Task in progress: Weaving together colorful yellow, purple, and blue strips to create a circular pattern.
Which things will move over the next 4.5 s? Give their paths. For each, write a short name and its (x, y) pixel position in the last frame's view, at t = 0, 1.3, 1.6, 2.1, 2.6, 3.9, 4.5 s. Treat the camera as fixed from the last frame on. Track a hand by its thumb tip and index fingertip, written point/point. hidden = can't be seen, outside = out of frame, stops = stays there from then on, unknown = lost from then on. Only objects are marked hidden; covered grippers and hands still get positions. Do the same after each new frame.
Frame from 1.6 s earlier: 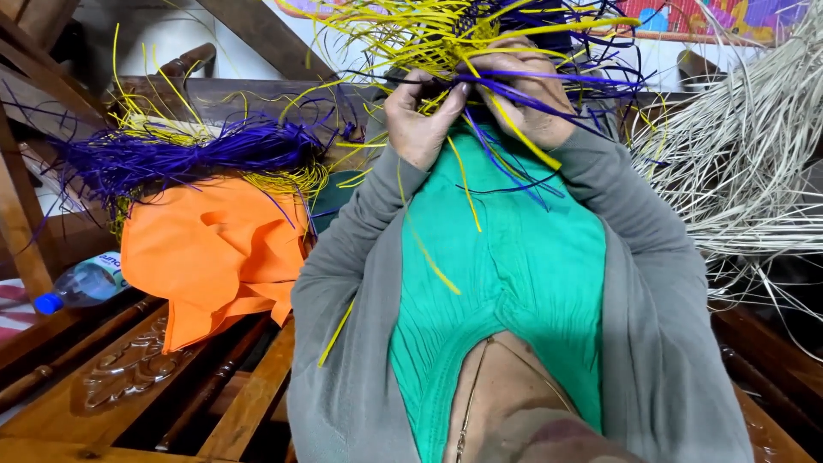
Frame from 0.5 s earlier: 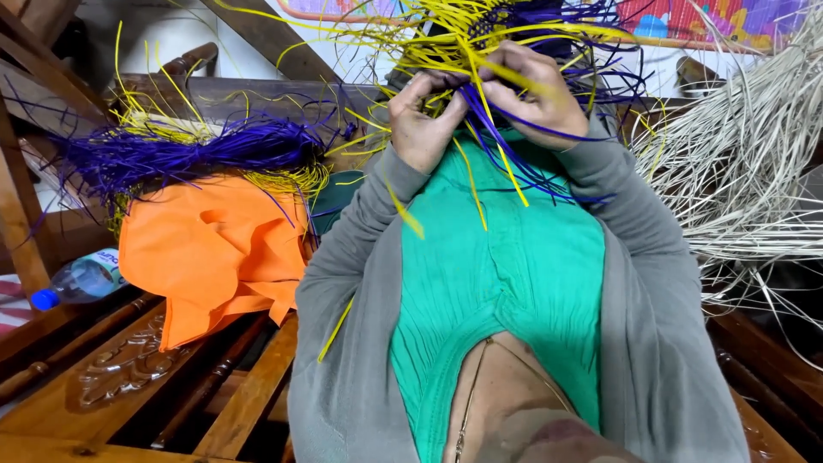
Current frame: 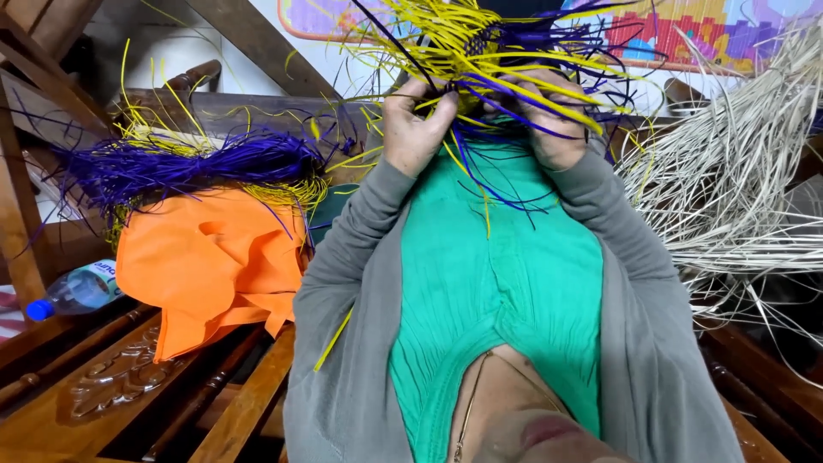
yellow and purple woven piece with loose strips: (473, 49) (498, 50) (501, 47) (498, 53) (493, 57) (549, 33) (563, 37)
left hand: (450, 97)/(452, 84) (471, 84)/(470, 95) (469, 83)/(462, 92) (466, 85)/(467, 85) (460, 84)/(462, 85) (489, 70)/(484, 70) (499, 75)/(494, 74)
right hand: (516, 85)/(504, 79) (486, 115)/(491, 85) (494, 110)/(493, 85) (500, 117)/(506, 100) (492, 121)/(497, 105) (532, 82)/(540, 69) (550, 88)/(556, 75)

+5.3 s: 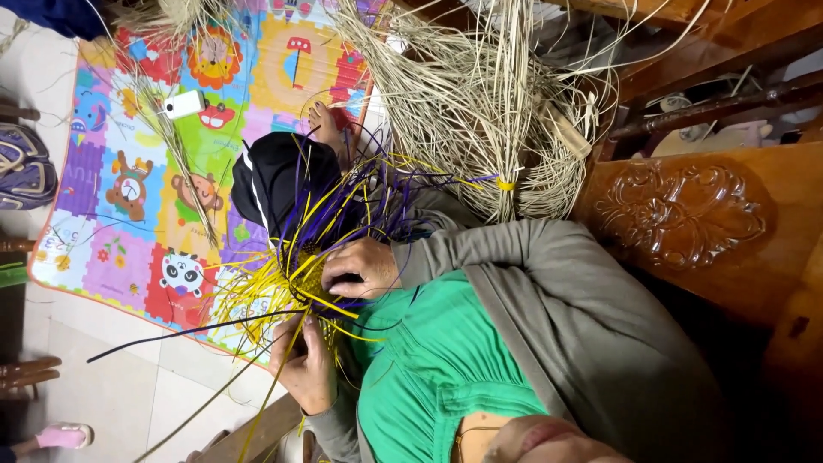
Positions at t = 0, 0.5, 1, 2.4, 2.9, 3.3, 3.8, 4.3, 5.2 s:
yellow and purple woven piece with loose strips: (310, 270) (312, 265) (288, 272) (305, 318) (296, 322) (294, 317) (290, 322) (289, 323) (305, 302)
left hand: (310, 322)/(309, 318) (314, 318)/(312, 315) (309, 314)/(305, 313) (325, 349)/(323, 339) (316, 348)/(314, 339) (322, 343)/(317, 339) (319, 336)/(318, 333) (319, 341)/(319, 335) (328, 333)/(335, 342)
right hand: (337, 291)/(330, 286) (339, 286)/(332, 282) (334, 284)/(326, 279) (341, 304)/(331, 301) (343, 325)/(336, 322) (333, 324)/(333, 318) (323, 326)/(303, 343) (321, 343)/(312, 343) (350, 316)/(351, 314)

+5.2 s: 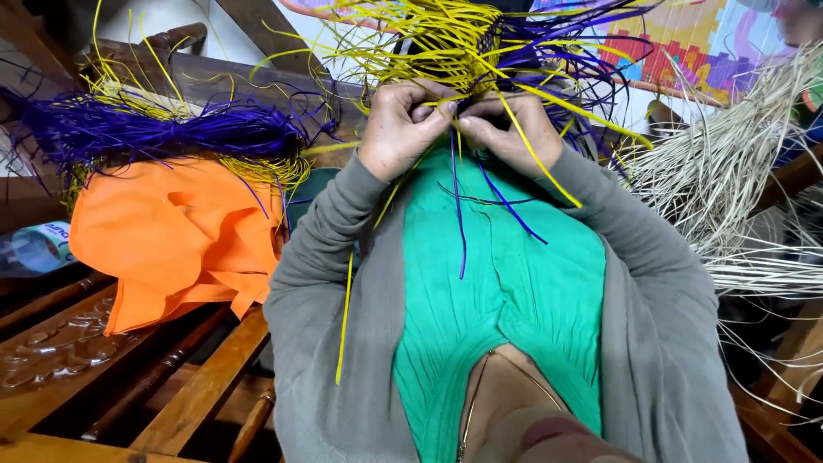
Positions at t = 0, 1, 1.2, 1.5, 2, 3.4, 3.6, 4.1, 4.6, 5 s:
yellow and purple woven piece with loose strips: (473, 59) (473, 47) (461, 61) (464, 52) (466, 43) (477, 48) (451, 56) (444, 45) (444, 40) (444, 51)
left hand: (447, 109)/(433, 123) (451, 111)/(452, 101) (439, 101)/(439, 98) (439, 106)/(437, 106) (441, 106)/(438, 102) (445, 95)/(438, 91) (424, 103)/(424, 100) (424, 106)/(428, 104) (427, 110)/(426, 105) (421, 103)/(427, 98)
right hand: (467, 128)/(464, 127) (476, 92)/(465, 89) (533, 80)/(527, 61) (468, 113)/(452, 86) (470, 111)/(450, 86) (423, 187)/(402, 157) (473, 118)/(473, 100) (448, 100)/(440, 90) (443, 97)/(443, 78) (439, 121)/(434, 111)

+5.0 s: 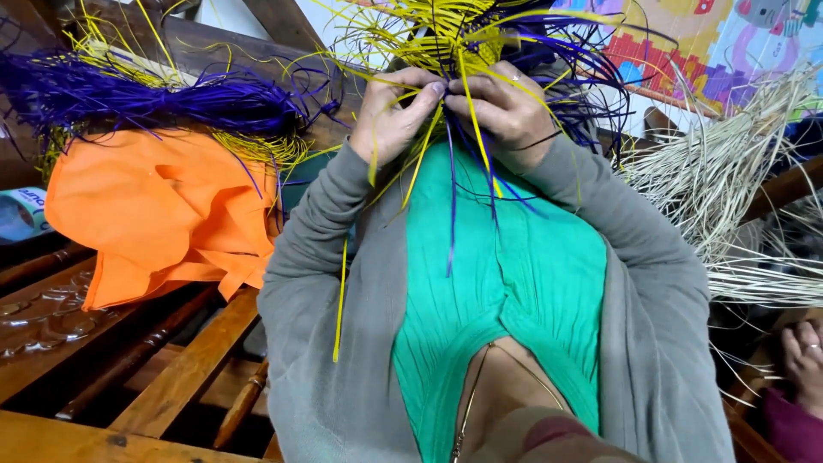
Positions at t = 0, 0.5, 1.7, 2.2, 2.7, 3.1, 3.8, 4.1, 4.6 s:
yellow and purple woven piece with loose strips: (465, 39) (464, 25) (471, 32) (469, 29) (461, 37) (463, 39) (473, 30) (481, 30) (485, 32)
left hand: (436, 90)/(441, 86) (442, 103)/(442, 97) (450, 98)/(448, 98) (445, 95)/(443, 93) (438, 92)/(440, 88) (440, 96)/(441, 91) (448, 90)/(453, 77) (453, 90)/(455, 79) (456, 93)/(457, 82)
right hand: (454, 110)/(451, 99) (459, 79)/(459, 60) (471, 87)/(464, 63) (470, 85)/(466, 68) (464, 85)/(456, 73) (457, 96)/(459, 78) (469, 73)/(454, 60) (478, 80)/(471, 57) (479, 84)/(482, 65)

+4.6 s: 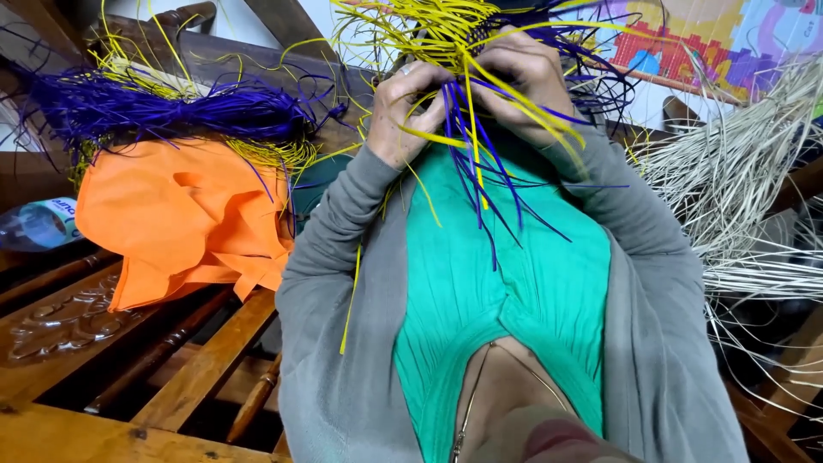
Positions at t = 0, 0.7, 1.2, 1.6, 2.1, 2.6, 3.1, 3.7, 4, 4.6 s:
yellow and purple woven piece with loose strips: (476, 33) (473, 35) (470, 39) (470, 35) (466, 38) (467, 54) (463, 43) (461, 33) (462, 36) (505, 26)
left hand: (449, 95)/(450, 84) (446, 77)/(444, 78) (449, 93)/(445, 86) (454, 100)/(446, 97) (454, 107)/(447, 101) (449, 88)/(447, 86) (449, 91)/(443, 74) (448, 87)/(445, 74) (448, 91)/(445, 76) (459, 68)/(457, 63)
right hand: (472, 86)/(474, 66) (460, 102)/(458, 89) (470, 94)/(462, 70) (459, 87)/(458, 72) (451, 80)/(446, 72) (455, 128)/(463, 116) (468, 92)/(456, 70) (468, 84)/(464, 72) (462, 84)/(458, 74) (463, 136)/(461, 136)

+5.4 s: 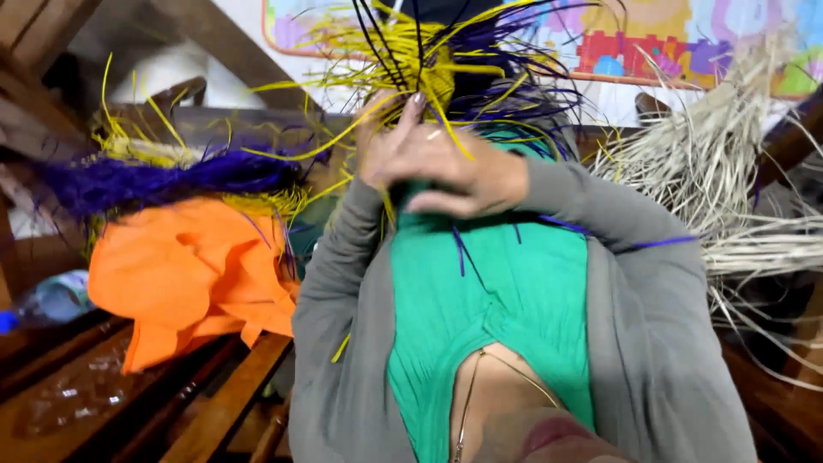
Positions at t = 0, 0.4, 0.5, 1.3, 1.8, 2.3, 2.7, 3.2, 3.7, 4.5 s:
yellow and purple woven piece with loose strips: (427, 75) (418, 68) (417, 67) (439, 69) (441, 67) (437, 64) (431, 69) (397, 63) (400, 57) (404, 67)
left hand: (424, 99)/(419, 105) (393, 105)/(392, 105) (393, 106)/(392, 108) (415, 109)/(415, 106) (415, 108)/(418, 114) (425, 107)/(424, 112) (311, 104)/(308, 90) (391, 126)/(385, 116) (386, 108)/(384, 95) (376, 107)/(390, 111)
right hand: (414, 198)/(381, 173) (441, 118)/(432, 96) (438, 119)/(428, 97) (436, 114)/(435, 95) (436, 101)/(434, 101) (427, 93)/(435, 92) (426, 92)/(436, 84) (406, 90)/(406, 80) (404, 97)/(405, 86) (408, 105)/(415, 97)

